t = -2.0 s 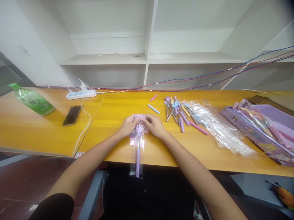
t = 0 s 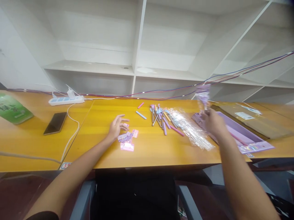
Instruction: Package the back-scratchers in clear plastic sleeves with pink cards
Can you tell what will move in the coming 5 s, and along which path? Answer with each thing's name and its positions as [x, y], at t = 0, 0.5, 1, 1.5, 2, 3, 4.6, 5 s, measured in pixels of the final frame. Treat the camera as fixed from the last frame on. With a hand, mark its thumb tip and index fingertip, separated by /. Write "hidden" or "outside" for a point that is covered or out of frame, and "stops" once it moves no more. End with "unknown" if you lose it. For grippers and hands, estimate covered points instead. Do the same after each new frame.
packaged purple back-scratcher with pink card: [204, 104] [220, 122] [217, 123] hidden hidden hidden hidden hidden
purple-claw telescopic back-scratcher: hidden hidden hidden hidden hidden [164, 116] [136, 118] [133, 116]
purple handle grip: [164, 128] [164, 128] [164, 128] [164, 128] [164, 128] [164, 128] [166, 132] [147, 122]
left hand: [121, 117]/[125, 116] [123, 118]/[126, 117] [123, 118]/[126, 117] [126, 120]/[129, 119] [126, 119]/[128, 119] [127, 120]/[129, 120] [135, 129]/[132, 132] [133, 126]/[132, 129]
right hand: [202, 115]/[202, 114] [218, 119]/[222, 123] [173, 105]/[173, 114] [161, 118]/[164, 121] [161, 121]/[163, 123] [163, 118]/[163, 121] [163, 125]/[164, 125] [151, 115]/[150, 117]

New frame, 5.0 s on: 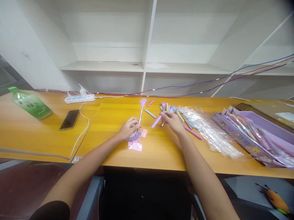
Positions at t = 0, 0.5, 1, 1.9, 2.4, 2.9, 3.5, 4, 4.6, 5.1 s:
purple-claw telescopic back-scratcher: [141, 114] [145, 118] [150, 123] [155, 119] [155, 120] [153, 120] [148, 116] [150, 116] [152, 120] [151, 120]
purple handle grip: [157, 121] [140, 133] [137, 130] [136, 124] [136, 126] [135, 126] [131, 119] [131, 118] [132, 124] [131, 123]
left hand: [141, 125]/[140, 128] [143, 128]/[142, 132] [143, 131]/[142, 133] [138, 123]/[138, 126] [138, 124]/[138, 128] [137, 124]/[137, 128] [133, 126]/[136, 119] [134, 118]/[137, 115] [136, 124]/[140, 121] [135, 123]/[139, 120]
right hand: [161, 114]/[160, 116] [144, 126]/[144, 127] [162, 111]/[154, 115] [172, 108]/[173, 110] [170, 108]/[171, 111] [168, 109]/[168, 112] [161, 112]/[164, 117] [164, 111]/[167, 117] [167, 113]/[168, 118] [165, 114]/[165, 119]

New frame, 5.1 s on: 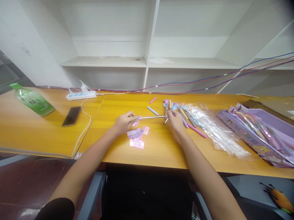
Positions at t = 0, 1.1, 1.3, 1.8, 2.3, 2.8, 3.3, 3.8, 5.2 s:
purple-claw telescopic back-scratcher: [153, 117] [152, 118] [152, 118] [147, 123] [143, 120] [142, 124] [144, 126] [154, 128] [157, 127]
purple handle grip: [133, 120] [133, 121] [132, 121] [136, 125] [132, 124] [127, 123] [125, 126] [92, 126] hidden
left hand: [137, 120]/[141, 117] [137, 121]/[140, 118] [137, 121]/[140, 119] [141, 126]/[145, 123] [137, 123]/[138, 122] [140, 128]/[138, 126] [139, 127]/[137, 127] [105, 126]/[101, 129] [132, 131]/[126, 129]
right hand: [168, 112]/[167, 116] [167, 112]/[167, 116] [166, 111]/[166, 117] [152, 118]/[154, 123] [148, 121]/[148, 118] [145, 128]/[145, 129] [152, 126]/[151, 128] [209, 130]/[204, 132] [188, 122]/[184, 125]

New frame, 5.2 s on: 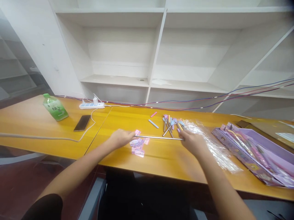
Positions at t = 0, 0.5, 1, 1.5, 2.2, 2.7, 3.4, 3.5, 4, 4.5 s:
purple-claw telescopic back-scratcher: [158, 137] [146, 140] [146, 141] [148, 138] [165, 149] [165, 148] [147, 146] [146, 147] stops
purple handle grip: hidden hidden hidden hidden [105, 138] [106, 136] [122, 142] [124, 143] [134, 147] [133, 146]
left hand: [135, 139]/[130, 137] [146, 142]/[141, 140] [146, 142]/[142, 142] [142, 139]/[139, 137] [111, 140]/[109, 139] [111, 137]/[108, 137] [142, 148]/[139, 145] [141, 148]/[138, 146] [141, 148]/[138, 148] [140, 148]/[136, 148]
right hand: [184, 136]/[181, 138] [150, 139]/[150, 141] [149, 140]/[149, 142] [157, 138]/[156, 141] [230, 159]/[222, 151] [227, 162]/[224, 163] [155, 146]/[155, 148] [156, 147]/[156, 149] [154, 149]/[154, 149] [154, 149]/[152, 149]

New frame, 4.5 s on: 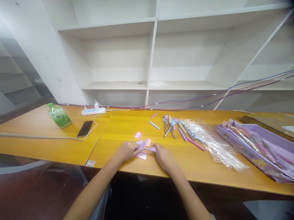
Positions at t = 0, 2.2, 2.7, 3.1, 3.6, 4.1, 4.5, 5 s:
purple-claw telescopic back-scratcher: [146, 149] [154, 123] [144, 132] [143, 130] [145, 132] [146, 133] [146, 134] [137, 121]
purple handle grip: [135, 149] hidden [135, 133] [135, 132] [137, 133] [138, 134] [138, 135] [135, 128]
clear plastic sleeve: hidden hidden hidden hidden hidden hidden [206, 137] [157, 122]
left hand: [142, 151]/[138, 151] [145, 126]/[141, 127] [141, 133]/[138, 136] [141, 132]/[139, 134] [142, 134]/[140, 136] [143, 135]/[140, 138] [143, 135]/[141, 138] [142, 130]/[138, 127]
right hand: [156, 151]/[154, 151] [171, 120]/[172, 119] [150, 131]/[149, 130] [161, 124]/[161, 125] [190, 127]/[192, 128] [193, 129]/[200, 126] [193, 131]/[198, 129] [155, 123]/[153, 124]

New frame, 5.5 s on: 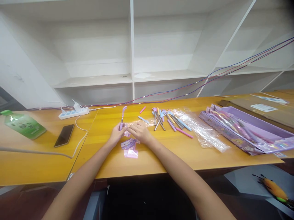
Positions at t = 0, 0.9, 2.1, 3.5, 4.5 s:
purple-claw telescopic back-scratcher: [123, 118] [106, 113] [132, 124] [130, 125] [129, 128]
purple handle grip: [121, 126] [108, 121] [127, 131] [137, 130] [136, 134]
clear plastic sleeve: [138, 125] [125, 119] [124, 119] [109, 122] [114, 123]
left hand: [129, 126]/[126, 126] [115, 119]/[111, 118] [133, 132]/[135, 131] [122, 124]/[115, 117] [126, 127]/[121, 116]
right hand: [129, 130]/[129, 131] [140, 123]/[143, 126] [132, 127]/[131, 127] [132, 126]/[131, 130] [131, 128]/[131, 134]

